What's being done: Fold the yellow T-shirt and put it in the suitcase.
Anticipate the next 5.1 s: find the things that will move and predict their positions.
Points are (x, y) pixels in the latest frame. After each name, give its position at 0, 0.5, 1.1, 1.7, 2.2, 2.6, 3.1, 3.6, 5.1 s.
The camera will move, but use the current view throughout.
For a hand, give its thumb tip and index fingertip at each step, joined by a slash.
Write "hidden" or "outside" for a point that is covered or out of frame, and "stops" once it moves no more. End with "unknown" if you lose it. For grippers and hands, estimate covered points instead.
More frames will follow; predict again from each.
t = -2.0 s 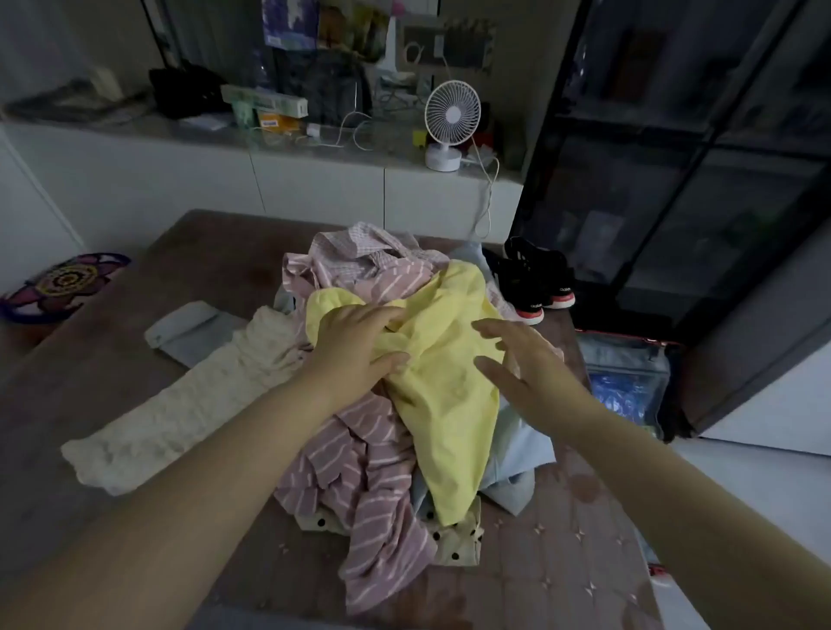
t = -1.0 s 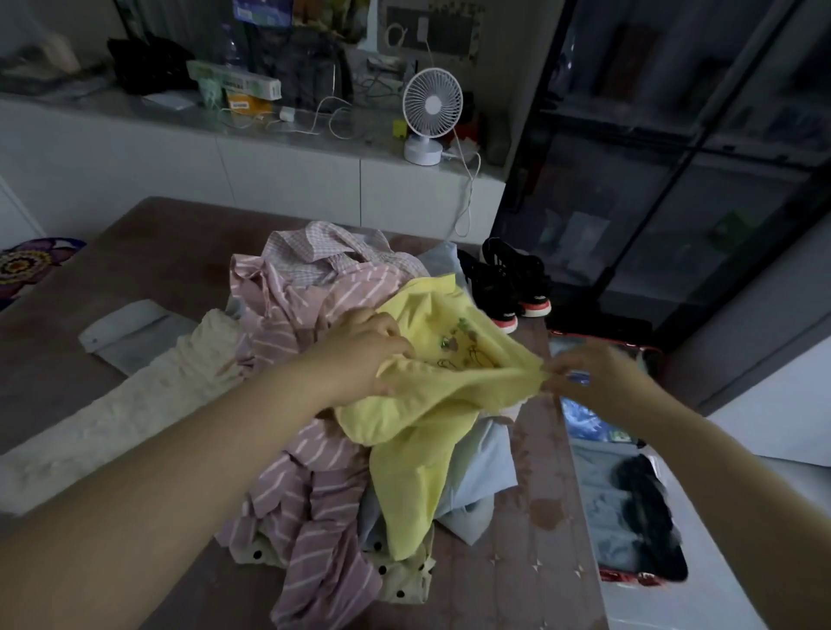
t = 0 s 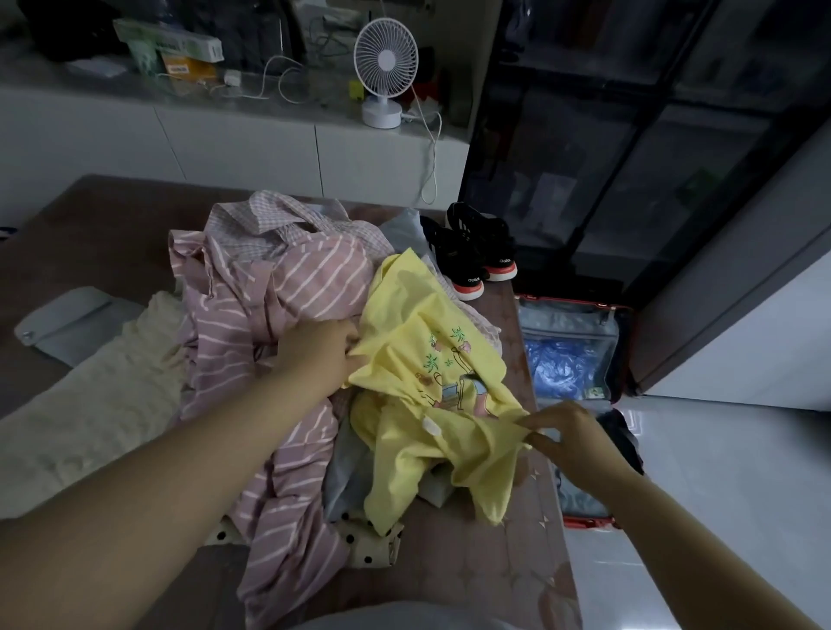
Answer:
yellow T-shirt: (431, 383) (417, 325) (412, 349) (401, 349) (395, 378) (390, 406) (383, 407) (390, 390) (379, 390)
left hand: (374, 353)/(356, 333) (261, 136)/(256, 132) (374, 348)/(392, 330) (387, 450)/(413, 410) (318, 431)/(351, 431) (218, 528)/(296, 499) (246, 588)/(296, 535) (283, 493)/(316, 470) (283, 276)/(266, 262)
right hand: (524, 439)/(510, 424) (580, 409)/(561, 393) (400, 515)/(393, 469) (446, 444)/(446, 459) (440, 500)/(431, 511) (522, 487)/(528, 458) (549, 456)/(555, 454) (579, 459)/(587, 461) (419, 335)/(413, 318)

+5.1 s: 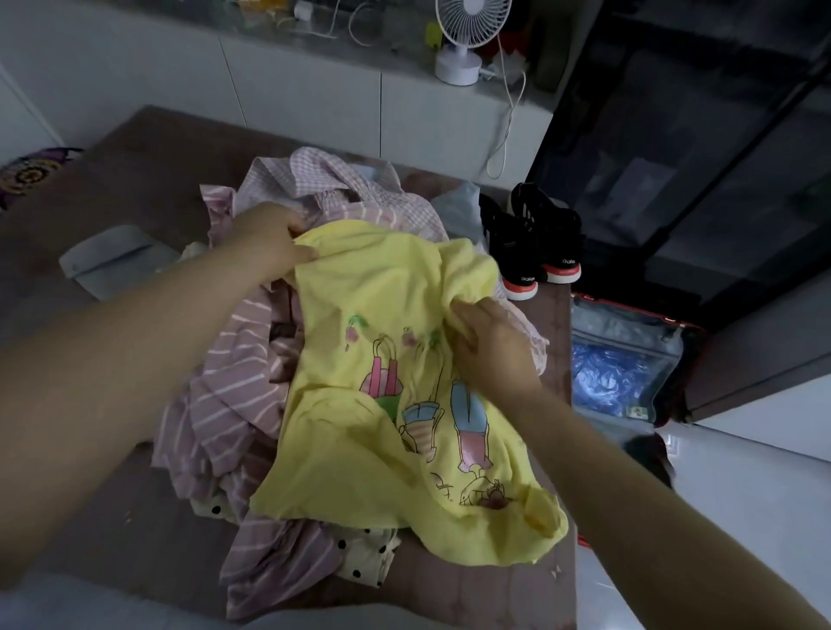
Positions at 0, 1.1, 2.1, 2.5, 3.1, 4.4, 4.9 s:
yellow T-shirt: (396, 396) (406, 392) (405, 375) (406, 374) (401, 388) (404, 298) (398, 312)
left hand: (314, 250)/(299, 230) (252, 203)/(255, 217) (276, 186)/(252, 195) (297, 184)/(285, 157) (337, 408)/(329, 413) (274, 175)/(271, 162) (328, 421)/(322, 404)
right hand: (452, 341)/(449, 321) (591, 350)/(580, 326) (585, 280)/(600, 286) (546, 240)/(546, 217) (584, 517)/(546, 471) (533, 232)/(531, 212) (499, 422)/(508, 383)

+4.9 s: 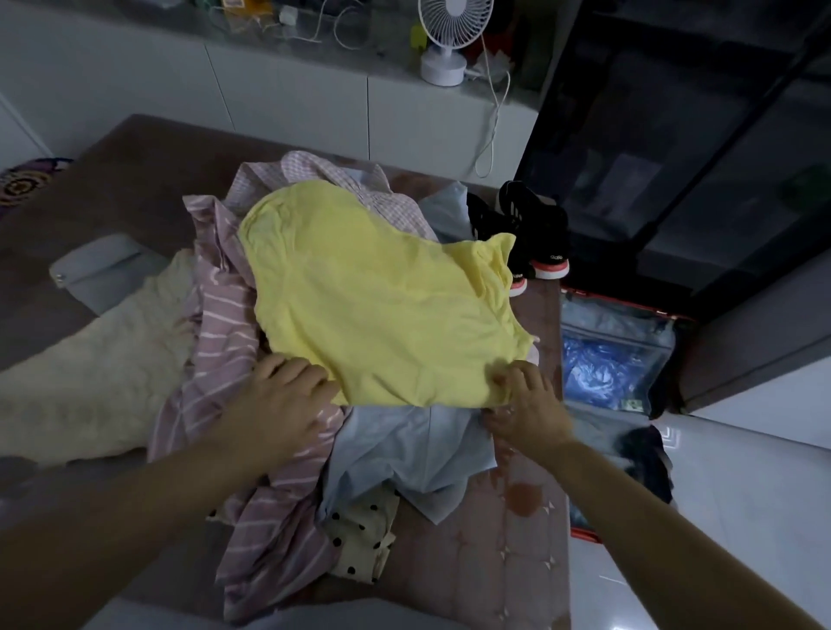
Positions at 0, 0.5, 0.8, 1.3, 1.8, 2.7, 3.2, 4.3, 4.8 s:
yellow T-shirt: (387, 312) (399, 318) (399, 352) (399, 355) (435, 449) (378, 437) (369, 458) (382, 431) (403, 417)
left hand: (319, 421)/(314, 405) (266, 394)/(290, 377) (270, 460)/(302, 423) (250, 416)/(279, 398) (241, 548)/(325, 502) (354, 434)/(340, 343) (385, 344)/(392, 326) (347, 426)/(350, 340) (354, 569)/(385, 504)
right hand: (491, 418)/(499, 379) (595, 398)/(578, 387) (533, 467)/(544, 452) (606, 417)/(603, 434) (574, 525)/(612, 570) (265, 551)/(275, 481) (400, 484)/(414, 449) (459, 387)/(466, 394) (443, 584)/(429, 515)

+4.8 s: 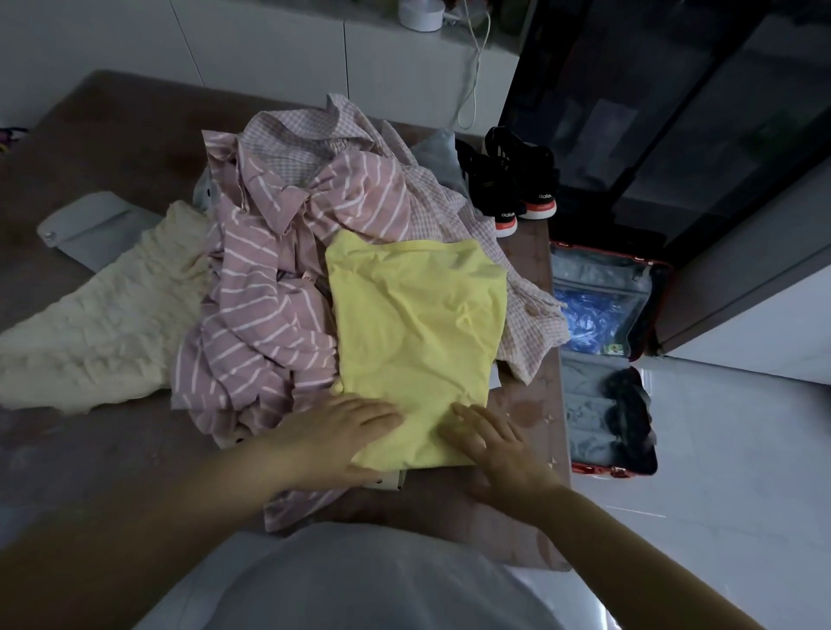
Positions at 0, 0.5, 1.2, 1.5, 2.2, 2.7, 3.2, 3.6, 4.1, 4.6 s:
yellow T-shirt: (413, 344) (414, 340) (414, 345) (431, 394) (438, 389) (438, 385) (438, 387) (438, 384) (440, 383) (445, 378)
left hand: (382, 473)/(403, 420) (390, 486)/(394, 422) (378, 426)/(385, 411) (367, 425)/(367, 420) (407, 393)/(391, 381) (398, 364)/(377, 342) (409, 356)/(390, 352) (391, 339)/(382, 343) (402, 353)/(387, 341) (446, 397)/(438, 358)
right hand: (459, 486)/(443, 430) (481, 409)/(462, 396) (483, 453)/(476, 426) (506, 416)/(496, 415) (504, 362)/(498, 366) (490, 356)/(502, 349) (478, 359)/(478, 348) (488, 335)/(494, 339) (514, 345)/(512, 363) (517, 337)/(510, 354)

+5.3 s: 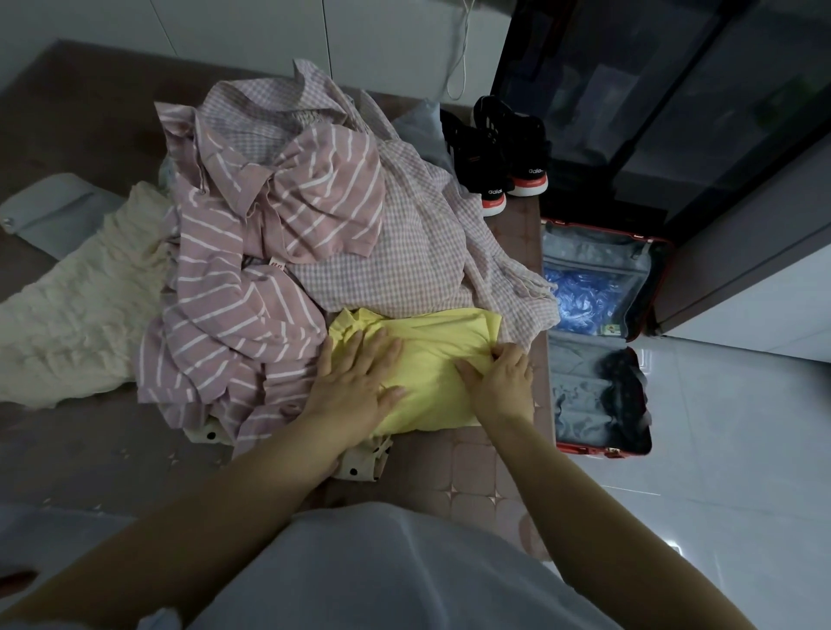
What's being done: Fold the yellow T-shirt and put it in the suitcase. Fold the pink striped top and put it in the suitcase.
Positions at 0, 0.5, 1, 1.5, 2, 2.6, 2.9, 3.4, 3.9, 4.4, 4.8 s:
yellow T-shirt: (422, 368) (466, 389) (501, 428) (525, 463) (682, 424) (618, 370) (555, 362) (522, 362) stops
left hand: (402, 384)/(395, 329) (409, 382)/(367, 341) (475, 440)/(413, 399) (495, 444)/(472, 430) (674, 401)/(642, 398) (605, 347)/(575, 343) (546, 350)/(530, 349) (527, 365)/(518, 352) (609, 317)/(591, 302) (635, 336)/(606, 314) (493, 450)/(422, 395)
right hand: (463, 361)/(496, 358) (500, 395)/(512, 380) (551, 429)/(554, 439) (592, 469)/(584, 461) (761, 423)/(748, 425) (670, 350)/(655, 355) (589, 360)/(587, 353) (556, 380)/(551, 366) (648, 324)/(635, 298) (607, 332)/(589, 302) (505, 418)/(483, 376)

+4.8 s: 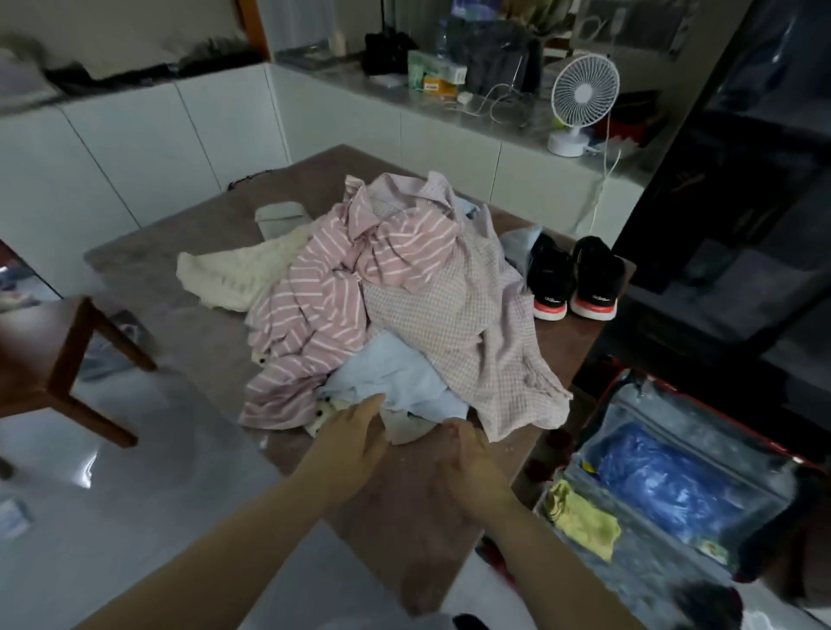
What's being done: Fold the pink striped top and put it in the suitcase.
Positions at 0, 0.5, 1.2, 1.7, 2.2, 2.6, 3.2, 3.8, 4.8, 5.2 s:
pink striped top: (331, 292) (331, 292) (338, 288) (332, 291) (319, 258) (379, 318) (365, 354) (383, 347) (346, 330) (355, 291)
left hand: (391, 431)/(384, 389) (369, 317)/(363, 281) (334, 227)/(344, 209) (355, 215)/(365, 212) (408, 167)/(426, 147) (386, 287)/(400, 279) (398, 337)/(426, 326) (450, 294)/(450, 294) (344, 264)/(349, 257) (359, 227)/(371, 208)
right hand: (443, 457)/(447, 416) (444, 384)/(447, 355) (420, 280)/(428, 281) (398, 280)/(425, 262) (421, 214)/(413, 202) (540, 389)/(535, 373) (437, 401)/(461, 359) (447, 372)/(469, 350) (406, 347)/(442, 299) (465, 305)/(468, 305)

